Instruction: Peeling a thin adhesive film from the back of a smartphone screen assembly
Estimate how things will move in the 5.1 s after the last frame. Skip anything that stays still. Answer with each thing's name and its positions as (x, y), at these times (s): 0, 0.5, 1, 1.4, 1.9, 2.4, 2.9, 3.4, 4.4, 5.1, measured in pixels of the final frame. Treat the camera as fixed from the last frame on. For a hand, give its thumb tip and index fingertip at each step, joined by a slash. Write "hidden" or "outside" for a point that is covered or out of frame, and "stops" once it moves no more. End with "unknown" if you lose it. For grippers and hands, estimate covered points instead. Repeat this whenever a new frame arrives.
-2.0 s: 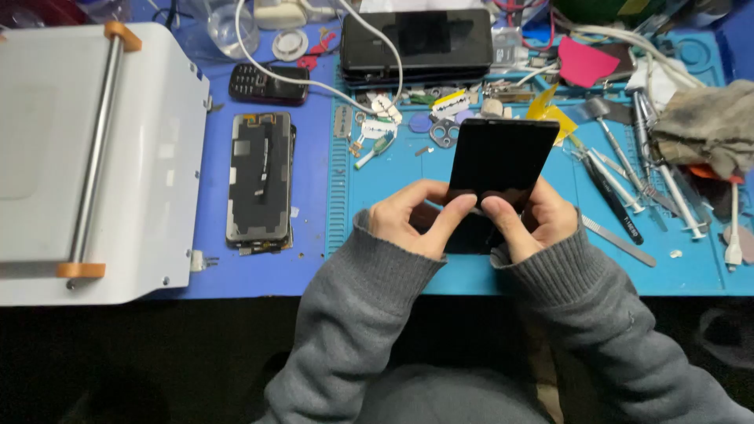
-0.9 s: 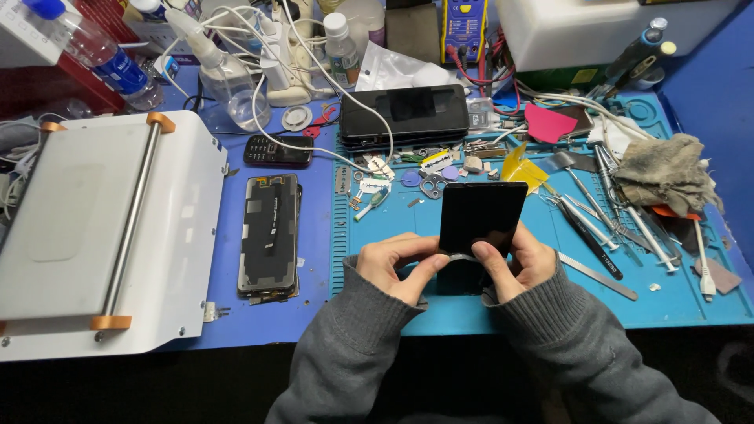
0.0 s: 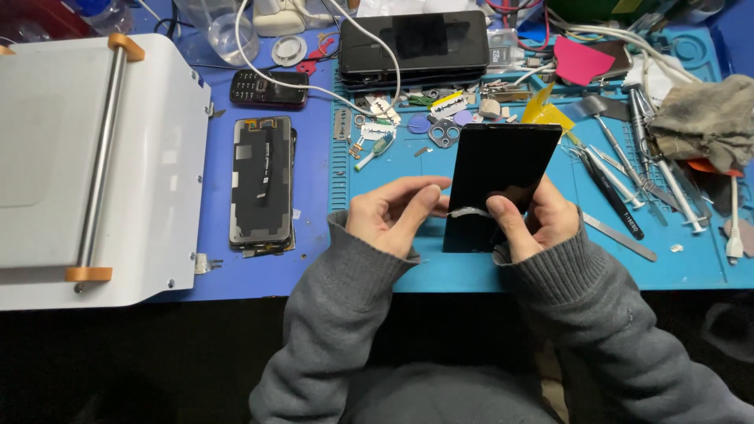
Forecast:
rolled translucent adhesive film: (472, 211) (478, 216) (484, 215) (475, 213) (485, 217) (485, 216) (482, 216) (493, 214) (488, 217) (484, 218)
left hand: (442, 192)/(450, 183) (472, 214)/(466, 202) (477, 206)/(473, 202) (458, 190)/(462, 193) (478, 216)/(474, 208) (470, 212)/(470, 211) (477, 189)/(472, 190) (471, 189)/(464, 195) stops
right hand: (491, 191)/(498, 193) (490, 192)/(499, 198) (495, 190)/(501, 196) (493, 194)/(500, 197) (493, 192)/(501, 196) (498, 189)/(505, 194) (497, 193)/(502, 187) (470, 208)/(487, 170) (479, 228)/(496, 174) (498, 209)/(499, 167)

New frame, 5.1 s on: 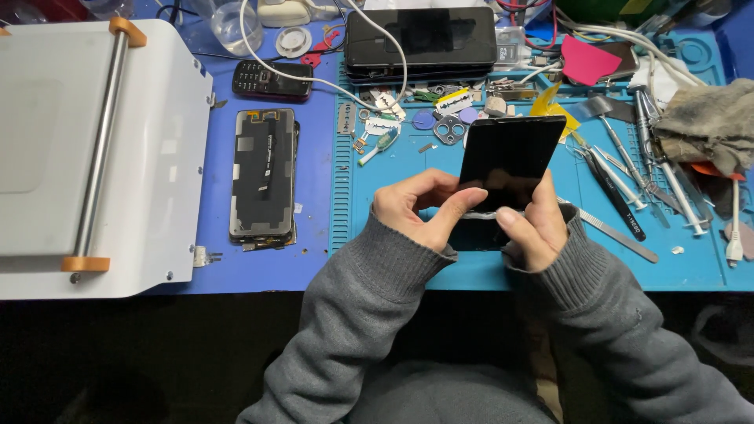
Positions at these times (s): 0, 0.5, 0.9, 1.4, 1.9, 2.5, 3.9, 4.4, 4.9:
left hand: (481, 190)/(469, 193) (480, 191)/(467, 193) (483, 193)/(470, 195) (481, 193)/(468, 195) (481, 194)/(469, 193) (476, 191)/(465, 192) (481, 193)/(468, 192) (479, 193)/(467, 194) (462, 188)/(466, 195)
right hand: (503, 207)/(505, 165) (499, 223)/(512, 184) (496, 211)/(504, 184) (491, 208)/(502, 161) (533, 215)/(525, 175) (510, 213)/(504, 211) (530, 211)/(514, 206) (523, 224)/(514, 219) (495, 194)/(504, 186)

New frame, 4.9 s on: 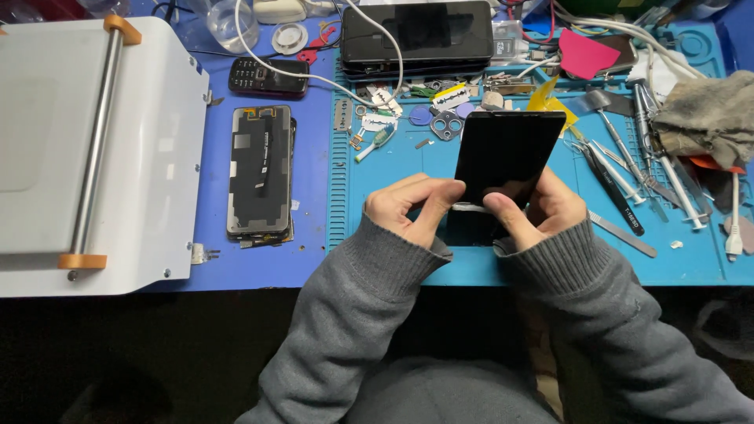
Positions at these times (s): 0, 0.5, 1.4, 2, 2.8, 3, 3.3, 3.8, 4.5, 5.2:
left hand: (456, 183)/(461, 190) (462, 211)/(465, 200) (474, 208)/(473, 198) (474, 205)/(470, 203) (463, 195)/(464, 202) (475, 203)/(471, 211) (462, 206)/(465, 207) (465, 210)/(466, 206) (474, 225)/(468, 203) (456, 197)/(459, 200)

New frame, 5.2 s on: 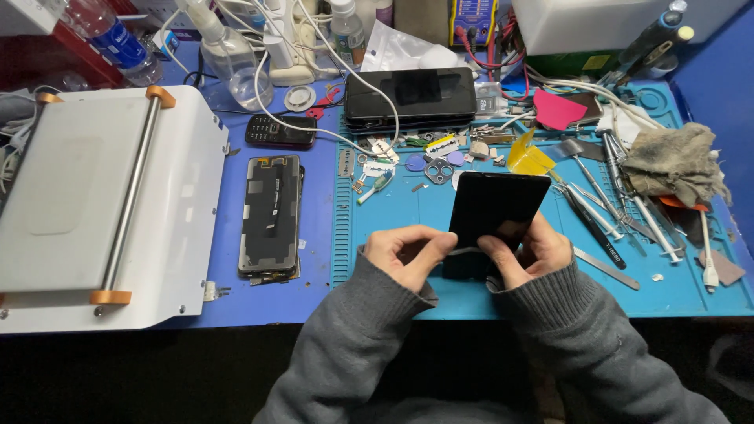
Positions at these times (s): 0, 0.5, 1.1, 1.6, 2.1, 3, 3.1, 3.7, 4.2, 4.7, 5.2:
left hand: (451, 237)/(454, 239) (458, 253)/(458, 239) (453, 253)/(457, 240) (462, 253)/(460, 245) (462, 251)/(462, 243) (457, 239)/(455, 242) (460, 242)/(455, 244) stops
right hand: (486, 234)/(499, 218) (485, 236)/(498, 220) (486, 236)/(500, 216) (487, 237)/(501, 215) (486, 235)/(501, 210) (478, 240)/(496, 205) (467, 245)/(494, 203) (474, 243)/(493, 204) (487, 255)/(495, 207) (477, 263)/(498, 211) (479, 258)/(495, 205)

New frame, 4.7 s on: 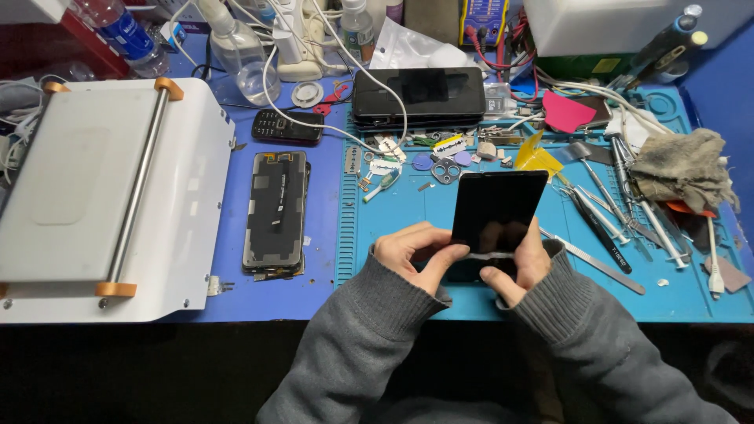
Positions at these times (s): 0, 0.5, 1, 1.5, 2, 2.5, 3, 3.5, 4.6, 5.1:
right hand: (481, 263)/(503, 211) (483, 258)/(501, 205) (478, 250)/(509, 193) (486, 244)/(503, 190) (498, 264)/(500, 230) (475, 259)/(490, 218) (474, 252)/(490, 218) (486, 246)/(498, 209) (484, 259)/(492, 218) (486, 264)/(496, 217)

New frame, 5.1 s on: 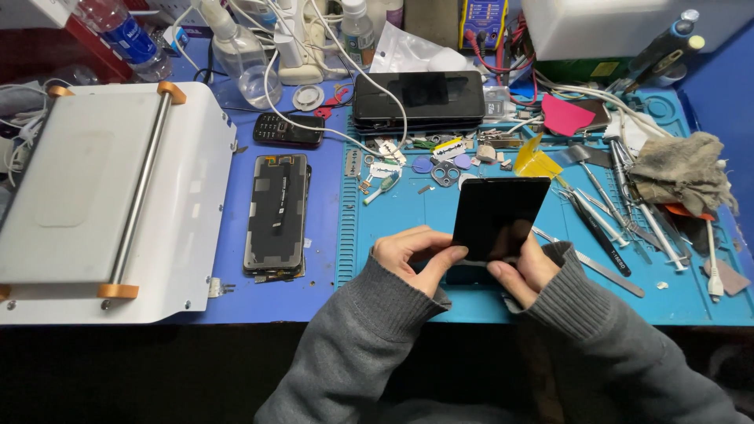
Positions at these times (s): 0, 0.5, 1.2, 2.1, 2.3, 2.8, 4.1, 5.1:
right hand: (488, 263)/(497, 217) (483, 253)/(490, 223) (489, 253)/(480, 228) (504, 259)/(487, 250) (512, 260)/(510, 243) (525, 258)/(512, 253) (533, 256)/(511, 251) (515, 259)/(504, 258)

